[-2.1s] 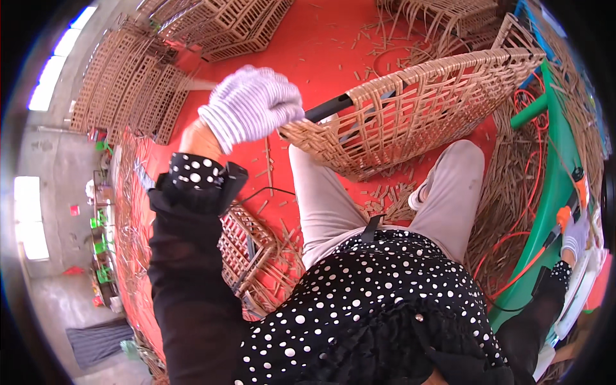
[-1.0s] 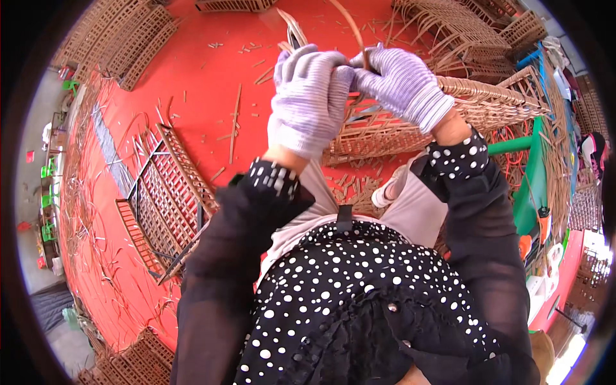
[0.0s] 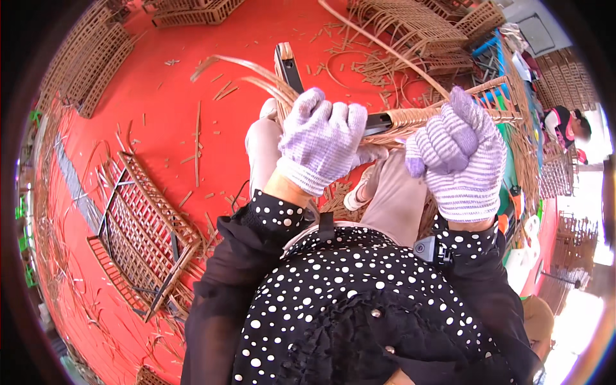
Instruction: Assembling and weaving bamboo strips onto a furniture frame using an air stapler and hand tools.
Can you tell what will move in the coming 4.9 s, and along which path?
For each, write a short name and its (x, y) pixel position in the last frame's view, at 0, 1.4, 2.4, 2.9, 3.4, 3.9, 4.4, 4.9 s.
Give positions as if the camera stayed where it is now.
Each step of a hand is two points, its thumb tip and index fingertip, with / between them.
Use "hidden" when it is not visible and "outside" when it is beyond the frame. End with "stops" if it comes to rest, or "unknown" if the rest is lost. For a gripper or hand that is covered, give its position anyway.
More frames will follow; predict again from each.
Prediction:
woven wicker panel with black frame: (404, 123) (454, 135) (386, 127) (380, 128) (359, 127) (397, 136) (389, 148) (384, 144)
left hand: (378, 151)/(355, 117) (352, 174)/(361, 154) (336, 123)/(342, 105) (343, 118)/(336, 119) (321, 142)/(326, 122) (376, 126)/(366, 127) (373, 81)/(340, 69) (357, 7)/outside
right hand: (461, 91)/(480, 150) (355, 124)/(359, 85) (359, 96)/(359, 81) (366, 100)/(367, 84) (373, 113)/(372, 96) (366, 113)/(362, 91) (360, 126)/(370, 90) (362, 122)/(362, 103)

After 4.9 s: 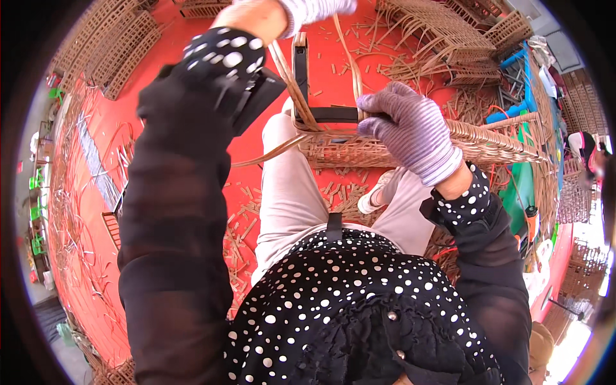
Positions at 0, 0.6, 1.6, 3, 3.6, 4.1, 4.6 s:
woven wicker panel with black frame: (385, 151) (397, 154) (366, 160) (429, 155) (477, 163) (450, 153) (453, 156)
left hand: (355, 3)/outside (373, 146)/(363, 130) (347, 52)/(326, 35) (328, 146)/(324, 123) (332, 138)/(332, 139) (320, 139)/(315, 142) (309, 133)/(304, 136)
right hand: (362, 127)/(363, 106) (362, 128)/(358, 106) (341, 133)/(347, 115) (320, 150)/(343, 127) (415, 161)/(434, 126) (525, 226)/(531, 223) (533, 239)/(534, 245)

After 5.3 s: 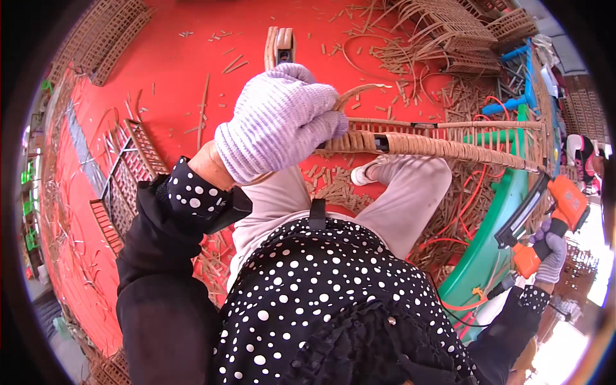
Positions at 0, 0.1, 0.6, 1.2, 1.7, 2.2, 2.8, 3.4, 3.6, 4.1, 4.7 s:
woven wicker panel with black frame: (409, 142) (411, 143) (374, 123) (373, 114) (353, 148) (437, 149) (431, 141) (435, 146) (438, 150) (404, 153) (346, 136)
orange and black air stapler: (549, 221) (556, 216) (489, 188) (491, 190) (475, 180) (522, 254) (514, 227) stops
red-handled snips: (476, 317) (476, 317) (476, 317) (476, 317) (476, 317) (476, 317) (476, 317) (476, 317) (472, 321) (506, 220) (385, 126)
left hand: (333, 126)/(325, 115) (343, 123)/(333, 113) (339, 122)/(333, 109) (341, 126)/(343, 114) (335, 107)/(325, 106) (305, 145)/(313, 118) (281, 137)/(308, 112) (287, 132)/(310, 108) (299, 133)/(313, 113) (329, 100)/(330, 98) (332, 85)/(340, 88)
right hand: (549, 234)/(551, 217) (557, 236)/(559, 214) (497, 220)/(483, 203) (469, 200)/(452, 174) (457, 229)/(461, 185) (515, 251)/(520, 247) (499, 270)/(502, 271) (451, 315)/(470, 318) (447, 325)/(462, 325) (495, 228)/(518, 193) (395, 163)/(392, 88)

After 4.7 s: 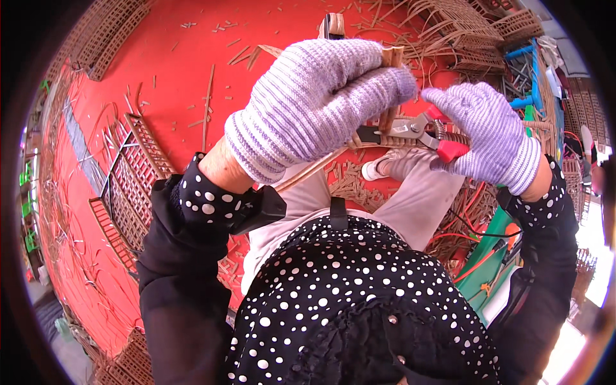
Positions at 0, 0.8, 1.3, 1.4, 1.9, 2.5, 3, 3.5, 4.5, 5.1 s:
woven wicker panel with black frame: (404, 142) (447, 158) (421, 164) (408, 148) (392, 133) (421, 145) (433, 168) (432, 154) (396, 125) (408, 121)
red-handled snips: (431, 132) (479, 294) hidden hidden hidden hidden hidden hidden hidden hidden
left hand: (397, 89)/(396, 91) (370, 127)/(356, 103) (375, 122)/(357, 90) (319, 155)/(299, 149) (296, 102)/(313, 40) (379, 167)/(370, 125) (389, 174)/(392, 139) (366, 152)/(380, 117) (329, 50)/(343, 24) (336, 79)/(306, 25)
right hand: (431, 167)/(432, 91) (492, 273)/(503, 276) (451, 102)/(427, 77) (496, 82)/(454, 81) (486, 110)/(448, 154) (486, 104)/(504, 201) (448, 18)/(469, 83) (376, 28)/(383, 30) (360, 48)/(369, 26) (358, 62)/(367, 49)

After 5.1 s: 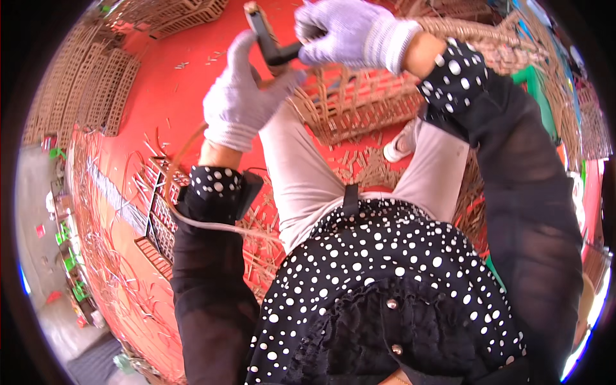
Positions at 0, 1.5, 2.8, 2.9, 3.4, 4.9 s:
woven wicker panel with black frame: (380, 89) (391, 113) (382, 120) (385, 119) (399, 124) (375, 127)
left hand: (299, 75)/(256, 41) (330, 101)/(328, 104) (331, 180)/(328, 158) (338, 172)/(317, 136) (364, 161)/(369, 188) (339, 168)/(319, 137)
right hand: (311, 53)/(315, 38) (332, 98)/(324, 79) (338, 120)/(325, 96) (339, 117)/(320, 90) (336, 113)/(308, 87) (335, 122)/(325, 102)

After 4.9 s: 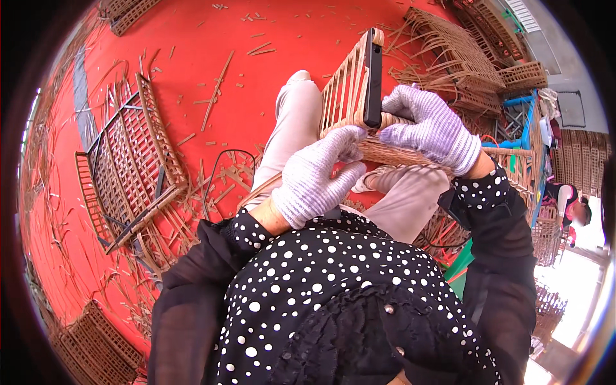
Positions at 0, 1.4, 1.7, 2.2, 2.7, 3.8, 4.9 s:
woven wicker panel with black frame: (409, 154) (465, 163) (461, 161) (443, 150) (452, 149) (464, 110) (451, 107)
left hand: (359, 171)/(356, 137) (369, 152)/(358, 173) (377, 139)/(367, 161) (367, 138)/(391, 116) (384, 150)/(389, 126) (393, 66)/(403, 58) (411, 54)/(412, 53)
right hand: (383, 133)/(378, 114) (379, 144)/(384, 128) (379, 145)/(382, 123) (391, 175)/(392, 165) (440, 133)/(439, 179) (494, 216)/(496, 211) (519, 246)/(523, 237)

